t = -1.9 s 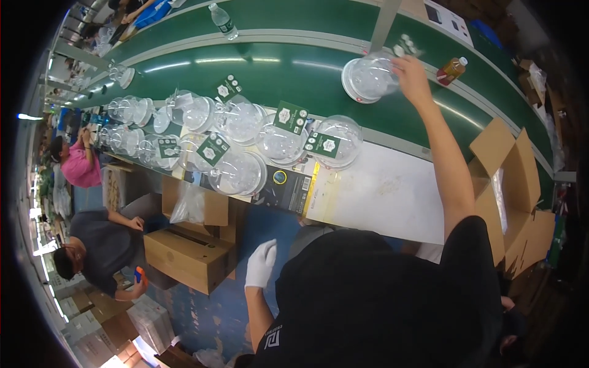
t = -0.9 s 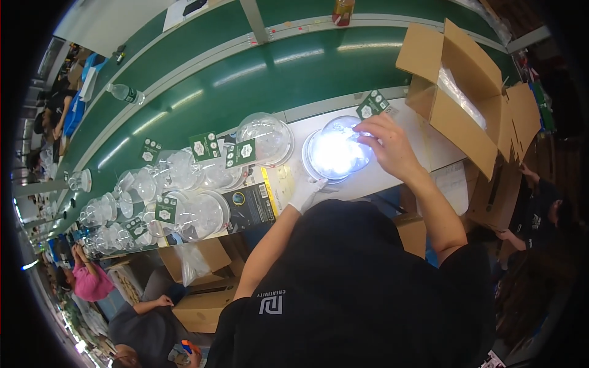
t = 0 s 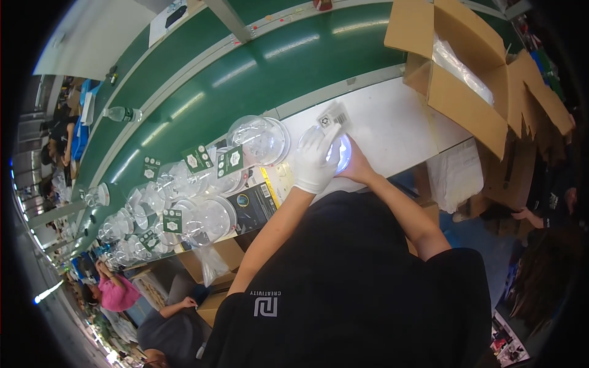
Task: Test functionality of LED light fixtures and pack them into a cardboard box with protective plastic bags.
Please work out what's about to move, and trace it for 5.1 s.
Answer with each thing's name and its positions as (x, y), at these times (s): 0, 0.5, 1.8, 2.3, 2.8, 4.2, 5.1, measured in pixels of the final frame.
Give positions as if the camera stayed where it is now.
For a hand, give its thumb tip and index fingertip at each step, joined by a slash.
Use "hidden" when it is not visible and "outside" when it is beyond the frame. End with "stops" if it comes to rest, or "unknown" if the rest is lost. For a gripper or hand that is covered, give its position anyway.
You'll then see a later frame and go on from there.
left hand: (336, 145)/(340, 127) (349, 164)/(361, 152) (316, 149)/(309, 136) (337, 168)/(317, 138) (349, 166)/(350, 155) (318, 154)/(315, 134) (315, 151)/(318, 133)
right hand: (329, 176)/(341, 131) (330, 173)/(340, 131) (332, 165)/(342, 132) (334, 174)/(334, 141) (335, 164)/(341, 138) (327, 174)/(334, 134) (327, 175)/(335, 136)

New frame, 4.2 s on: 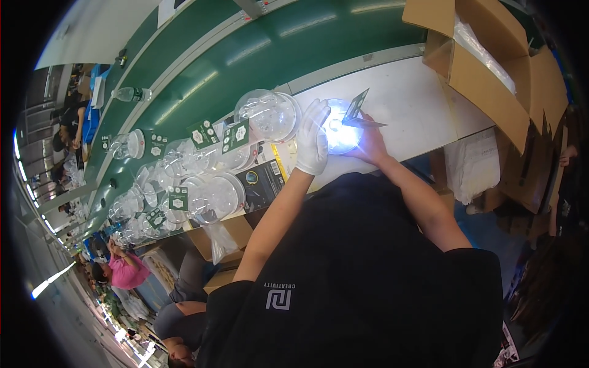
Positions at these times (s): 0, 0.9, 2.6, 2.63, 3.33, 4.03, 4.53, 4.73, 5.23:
clear dome LED lamp with green tag: (339, 127) (339, 126) (336, 132) (336, 133) (342, 131) (336, 133) (328, 146) (326, 152) (328, 167)
left hand: (331, 130)/(328, 109) (327, 127)/(332, 108) (310, 132)/(307, 108) (313, 133)/(307, 108) (317, 124)/(319, 103) (298, 140)/(288, 79) (272, 140)/(274, 92) (268, 142)/(273, 95) (264, 157)/(279, 118)
right hand: (341, 152)/(350, 111) (341, 154)/(351, 114) (347, 163)/(359, 118) (347, 163)/(359, 119) (348, 162)/(361, 120) (340, 189)/(364, 118) (341, 213)/(376, 117) (340, 219)/(376, 123) (341, 227)/(377, 135)

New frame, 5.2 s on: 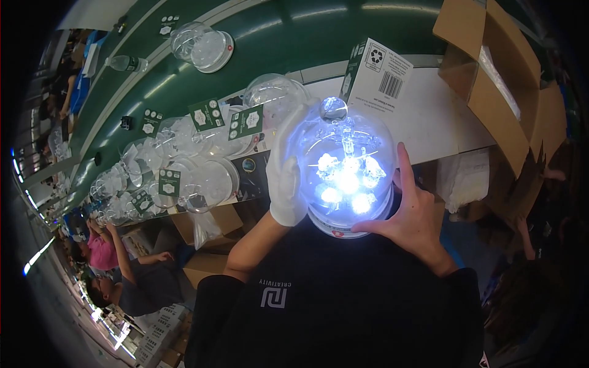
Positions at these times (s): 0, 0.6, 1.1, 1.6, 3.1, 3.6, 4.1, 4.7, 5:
clear dome LED lamp with green tag: (348, 169) (376, 141) (365, 113) (355, 119) (353, 106) stops
clear dome LED lamp with green tag: (202, 47) (202, 47) (202, 47) outside (257, 251) (297, 194) (303, 180) (303, 176) (304, 174)
left hand: (292, 154)/(304, 110) (381, 162)/(368, 107) (364, 107)/(366, 80) (264, 11)/outside (257, 231)/(244, 228) (313, 192)/(310, 182) (310, 191)/(286, 161) (288, 196)/(276, 175) (315, 175)/(309, 158)
right hand: (352, 230)/(401, 144) (369, 168)/(390, 121) (365, 130)/(369, 106) (372, 132)/(379, 104) (349, 198)/(341, 151) (331, 184)/(323, 140) (329, 184)/(323, 139) (328, 183)/(321, 139) (325, 180)/(320, 141)

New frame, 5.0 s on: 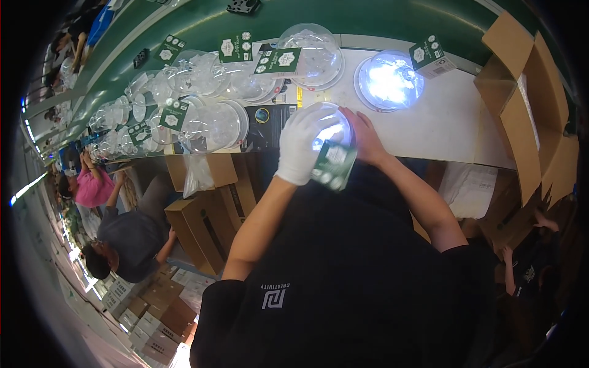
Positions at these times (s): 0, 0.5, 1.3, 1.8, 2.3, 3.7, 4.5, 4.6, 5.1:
clear dome LED lamp with green tag: (326, 132) (321, 137) (316, 134) (326, 131) (300, 129) (300, 130) (299, 130) (299, 131) (295, 135)
left hand: (334, 138)/(334, 118) (334, 152)/(305, 121) (348, 165)/(350, 151) (360, 159)/(360, 145) (316, 129)/(280, 111) (305, 139)/(273, 114) (291, 142)/(268, 123) (276, 142)/(265, 126) (300, 117)/(310, 112)
right hand: (338, 150)/(344, 109) (338, 155)/(343, 112) (340, 141)/(346, 108) (343, 136)/(349, 106) (320, 141)/(321, 112) (319, 150)/(313, 117) (322, 151)/(318, 108) (321, 152)/(316, 108) (318, 145)/(318, 105)

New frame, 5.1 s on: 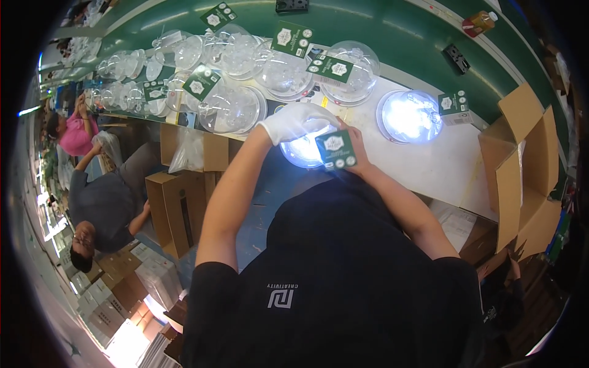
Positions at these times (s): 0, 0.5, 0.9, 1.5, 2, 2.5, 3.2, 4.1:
clear dome LED lamp with green tag: (308, 141) (304, 133) (306, 138) (303, 138) (306, 137) (306, 136) (309, 137) (290, 128)
left hand: (325, 125)/(333, 123) (326, 165)/(331, 156) (327, 123)/(334, 125) (283, 142)/(294, 133) (327, 179)/(333, 167) (308, 171)/(310, 167) (313, 136)/(312, 121) (280, 113)/(286, 100)
right hand: (324, 155)/(335, 119) (323, 159)/(333, 118) (318, 165)/(332, 118) (320, 165)/(333, 118) (321, 162)/(332, 118) (322, 158)/(333, 116) (322, 161)/(325, 130) (307, 156)/(311, 108)

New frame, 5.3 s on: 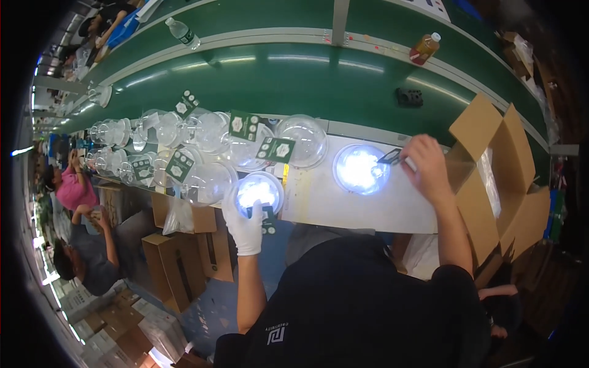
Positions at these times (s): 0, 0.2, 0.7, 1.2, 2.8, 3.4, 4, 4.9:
clear dome LED lamp with green tag: (361, 169) (363, 170) (361, 167) (361, 167) (361, 151) (359, 141) stops
left hand: (259, 202)/(236, 185) (251, 200)/(228, 192) (232, 198)/(214, 194) (294, 252)/(278, 247) (313, 271)/(303, 266) (306, 269)/(308, 268) (317, 275)/(312, 272) (309, 274)/(308, 273)
right hand: (406, 163)/(408, 156) (399, 186)/(405, 176) (396, 197)/(406, 177) (402, 191)/(409, 174) (372, 139)/(372, 130) (371, 127)/(370, 119) (396, 156)/(405, 140) (384, 193)/(397, 178)

